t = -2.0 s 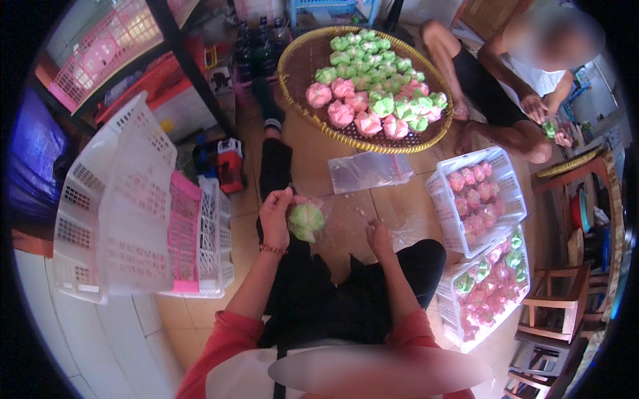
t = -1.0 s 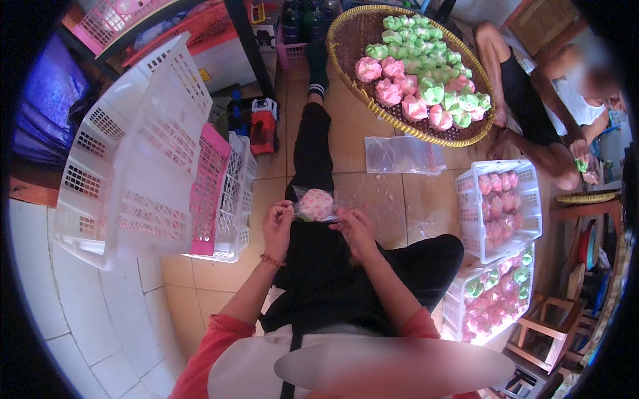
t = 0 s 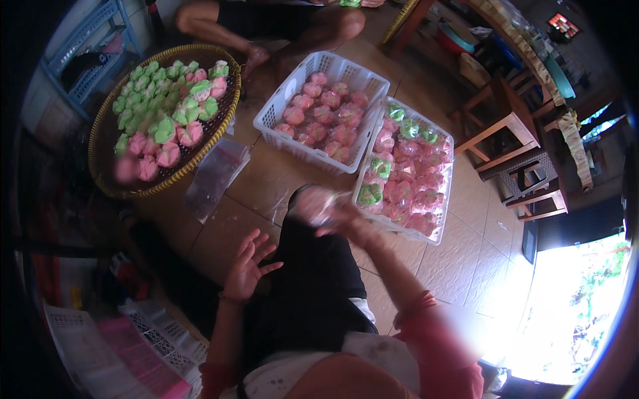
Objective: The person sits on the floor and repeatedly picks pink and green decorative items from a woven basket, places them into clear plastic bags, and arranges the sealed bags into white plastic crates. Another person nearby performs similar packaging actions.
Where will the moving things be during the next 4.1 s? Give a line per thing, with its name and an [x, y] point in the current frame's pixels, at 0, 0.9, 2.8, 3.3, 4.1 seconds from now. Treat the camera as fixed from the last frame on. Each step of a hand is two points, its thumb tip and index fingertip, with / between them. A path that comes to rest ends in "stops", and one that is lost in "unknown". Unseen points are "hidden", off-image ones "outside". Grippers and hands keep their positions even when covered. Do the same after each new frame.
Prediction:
clear plastic bag: hidden hidden [228, 245] [237, 257] [203, 246]
left hand: [248, 245]/[259, 234] [236, 269]/[242, 264] [225, 234]/[228, 235] [225, 236]/[228, 238] [181, 236]/[176, 226]
right hand: [331, 211]/[321, 195] [343, 138]/[343, 132] [235, 240]/[231, 230] [234, 255]/[235, 249] [204, 264]/[199, 241]

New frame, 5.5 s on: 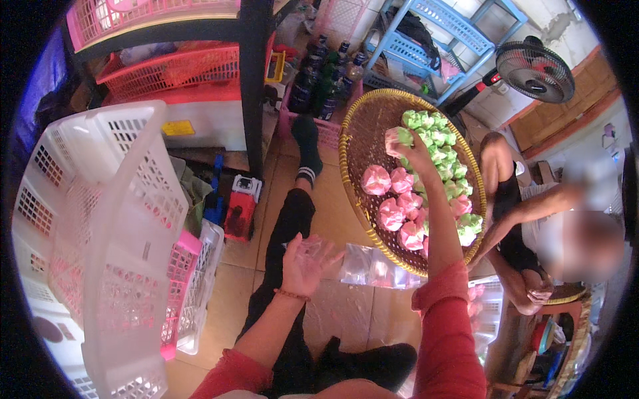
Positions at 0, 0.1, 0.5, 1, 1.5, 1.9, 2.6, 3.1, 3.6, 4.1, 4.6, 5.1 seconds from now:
green cake in patterned paper cup: [398, 142] [407, 158] [398, 313] [397, 338] [391, 333] [386, 335] [377, 349] [366, 355] [354, 351] [358, 338] [369, 335] [366, 356]
clear plastic bag: [318, 254] [320, 255] [347, 277] [381, 311] [381, 319] [386, 336] [378, 354] [370, 360] [369, 362] [376, 350] [377, 345] [380, 360]
left hand: [298, 236]/[315, 240] [299, 235]/[315, 241] [325, 255]/[344, 265] [368, 288]/[378, 287] [370, 299]/[378, 294] [375, 317]/[382, 303] [374, 348]/[378, 334] [370, 349]/[375, 341] [363, 345]/[373, 338] [363, 348]/[375, 324] [363, 351]/[375, 322] [390, 340]/[390, 337]
right hand: [394, 150]/[403, 132] [414, 164]/[410, 155] [389, 329]/[418, 303] [397, 354]/[415, 333] [387, 352]/[403, 333] [383, 357]/[405, 342] [401, 380]/[399, 368] [392, 372]/[384, 367] [387, 371]/[379, 366] [410, 363]/[402, 355] [404, 351]/[400, 348] [405, 362]/[400, 360]

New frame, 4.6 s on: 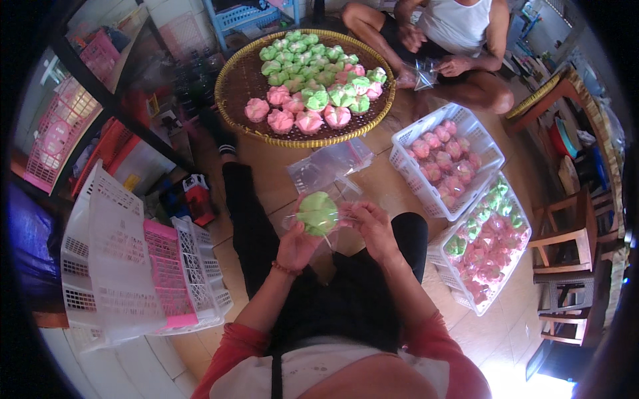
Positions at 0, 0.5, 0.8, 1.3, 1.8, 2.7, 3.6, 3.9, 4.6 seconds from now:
green cake in patterned paper cup: [318, 213] [329, 234] [333, 235] [324, 261] [276, 232] [246, 232] [266, 253] [309, 242] [482, 268]
clear plastic bag: [321, 214] [336, 228] [339, 230] [331, 262] [279, 231] [246, 227] [267, 254] [311, 243] [481, 267]
left hand: [299, 223]/[310, 198] [322, 202]/[328, 201] [324, 210]/[325, 212] [325, 242]/[322, 240] [249, 207]/[260, 212] [216, 224]/[222, 226] [257, 254]/[256, 246] [293, 244]/[297, 233] [329, 239]/[335, 239]
right hand: [357, 208]/[351, 207] [366, 217]/[360, 218] [376, 222]/[367, 220] [331, 240]/[327, 243] [365, 195]/[359, 188] [267, 210]/[265, 214] [284, 254]/[277, 251] [329, 246]/[313, 238] [473, 270]/[489, 264]

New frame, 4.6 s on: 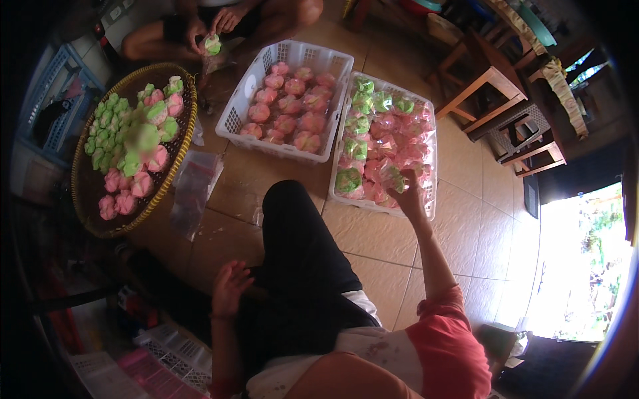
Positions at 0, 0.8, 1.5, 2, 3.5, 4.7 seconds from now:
green cake in patterned paper cup: [395, 180] [398, 186] [323, 208] [311, 234] stops
clear plastic bag: [394, 179] [398, 186] [325, 210] [313, 237] stops
left hand: [227, 269]/[234, 262] [224, 279]/[230, 274] [286, 222]/[291, 207] [303, 230]/[308, 219] stops
right hand: [388, 187]/[400, 171] [390, 193]/[402, 178] [329, 225]/[341, 199] [374, 185]/[393, 166] [376, 176]/[395, 166] [383, 143]/[387, 135]

